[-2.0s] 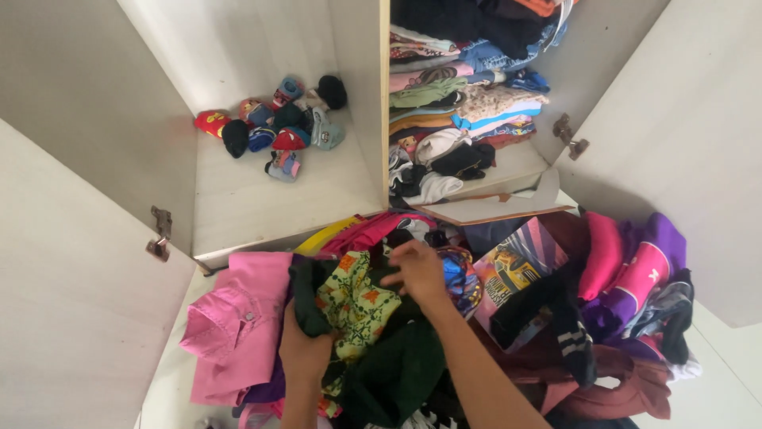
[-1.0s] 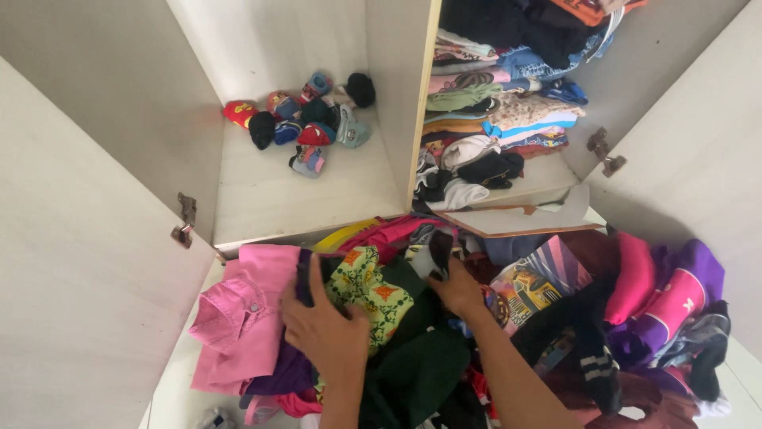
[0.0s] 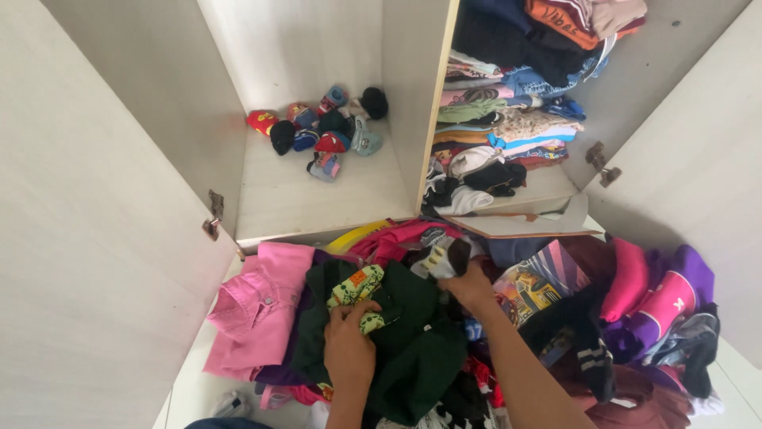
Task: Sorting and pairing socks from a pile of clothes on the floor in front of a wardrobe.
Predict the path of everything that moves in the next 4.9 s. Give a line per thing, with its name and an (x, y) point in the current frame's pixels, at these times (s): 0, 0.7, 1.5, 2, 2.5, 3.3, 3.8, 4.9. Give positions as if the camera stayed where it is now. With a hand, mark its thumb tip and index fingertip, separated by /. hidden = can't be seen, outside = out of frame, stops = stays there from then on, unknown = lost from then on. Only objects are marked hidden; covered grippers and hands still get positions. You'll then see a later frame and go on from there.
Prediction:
dark green garment with floral panel: (387, 331) (298, 375) stops
grey and black Batman sock: (445, 257) (421, 296) (361, 326) (340, 330) (369, 298) (379, 340) (353, 344) (409, 373)
grey and black Batman sock: hidden hidden hidden hidden hidden (452, 359) (527, 331) (439, 388)
left hand: (362, 337)/(375, 307) (425, 299)/(425, 303) (357, 324)/(361, 307) (330, 308)/(334, 297) (350, 285)/(348, 269) (346, 336)/(355, 315) (283, 319)/(321, 300) (361, 331)/(414, 360)
right hand: (446, 278)/(467, 269) (435, 327)/(431, 321) (593, 319)/(602, 270) unknown

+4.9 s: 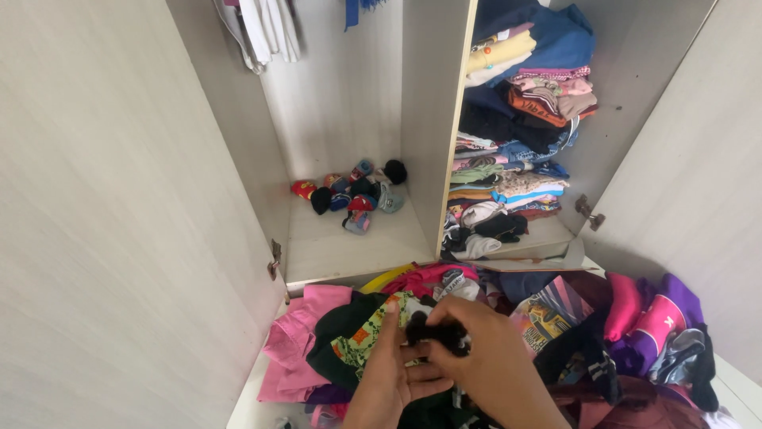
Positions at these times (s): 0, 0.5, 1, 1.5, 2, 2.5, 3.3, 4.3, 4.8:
grey and black Batman sock: (426, 328) (418, 354) (466, 344) (457, 366) (465, 319) (428, 313) (437, 316) (426, 341) (405, 336)
grey and black Batman sock: (446, 336) (439, 379) (463, 338) (456, 370) (460, 323) (420, 314) (431, 318) (416, 342) (390, 335)
left hand: (393, 305)/(429, 331) (406, 324)/(411, 321) (445, 368)/(442, 344) (425, 355)/(424, 346) (435, 326)/(428, 347) (416, 309)/(420, 327) (424, 329)/(425, 322) (390, 310)/(410, 307) (401, 338)/(391, 318)
right hand: (429, 347)/(438, 315) (430, 402)/(422, 373) (465, 312)/(460, 307) (449, 336)/(436, 337) (465, 304)/(475, 302) (434, 317)/(442, 304) (429, 329)/(433, 310) (445, 315)/(430, 320) (402, 325)/(399, 306)

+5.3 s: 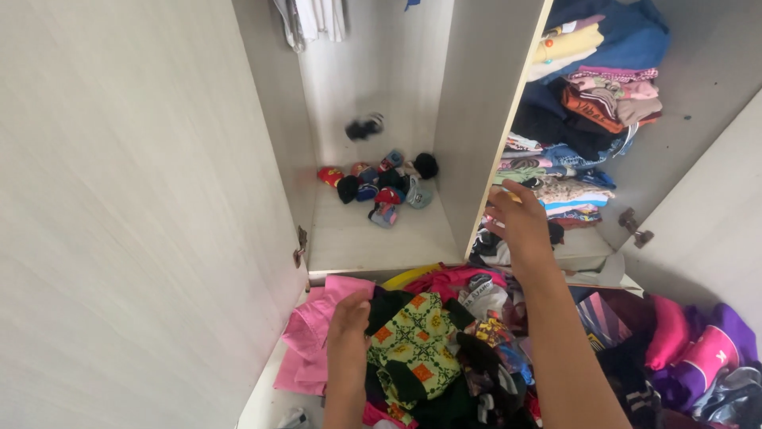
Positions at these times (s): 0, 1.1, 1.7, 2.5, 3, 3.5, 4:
multicoloured printed cloth: (500, 343) (466, 364) (420, 344) stops
grey sock with black toe: hidden hidden hidden hidden (520, 351) (524, 349) (499, 328)
dark sock with white stripes: (634, 383) (634, 383) (634, 383) (623, 372) (618, 366) (593, 367) (593, 367)
left hand: (362, 306)/(364, 294) (470, 362)/(462, 346) (500, 372)/(482, 338) (531, 362)/(501, 321) (518, 366)/(513, 337) (516, 333)/(512, 347) (492, 335)/(483, 319)
right hand: (492, 200)/(492, 192) (473, 337)/(469, 339) (478, 368)/(465, 370) (567, 358)/(562, 362) (576, 359)/(565, 352) (550, 358)/(547, 337) (522, 340)/(519, 344)

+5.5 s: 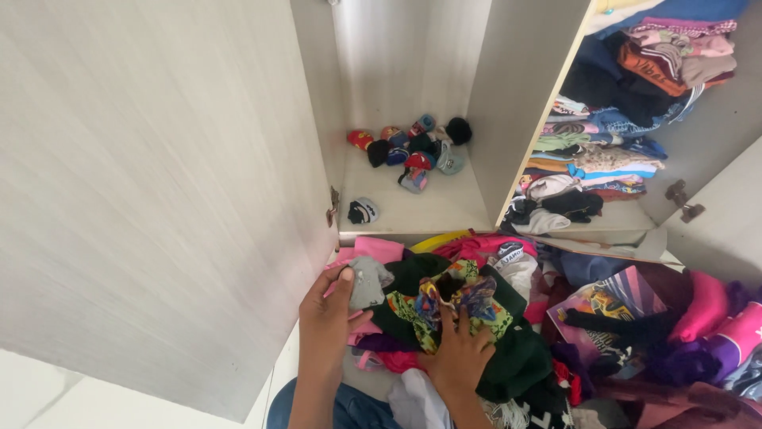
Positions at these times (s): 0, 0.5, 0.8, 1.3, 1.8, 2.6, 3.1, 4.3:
dark green garment with floral panel: (458, 322) (551, 312) (576, 306) (520, 281) (530, 286) (521, 273) stops
multicoloured printed cloth: (458, 302) (537, 295) (651, 287) (574, 268) (574, 268) (574, 268) hidden hidden
grey sock with black toe: (369, 281) (389, 274) (408, 273) (432, 276) (455, 273) (482, 309) (537, 317) (589, 333)
grey sock with black cuff: hidden hidden hidden hidden hidden (554, 320) (636, 351) (625, 418)
left hand: (346, 271)/(357, 269) (365, 267)/(376, 263) (383, 266)/(392, 259) (406, 265)/(411, 256) (430, 264)/(434, 254) (479, 304)/(459, 294) (541, 342)/(520, 320) (591, 375)/(581, 316)
right hand: (423, 357)/(446, 303) (594, 307)/(599, 298) (621, 289)/(620, 284) (450, 350)/(448, 326) (533, 353)/(533, 327) (585, 310)/(572, 304) (659, 330)/(634, 309) (613, 355)/(592, 323)

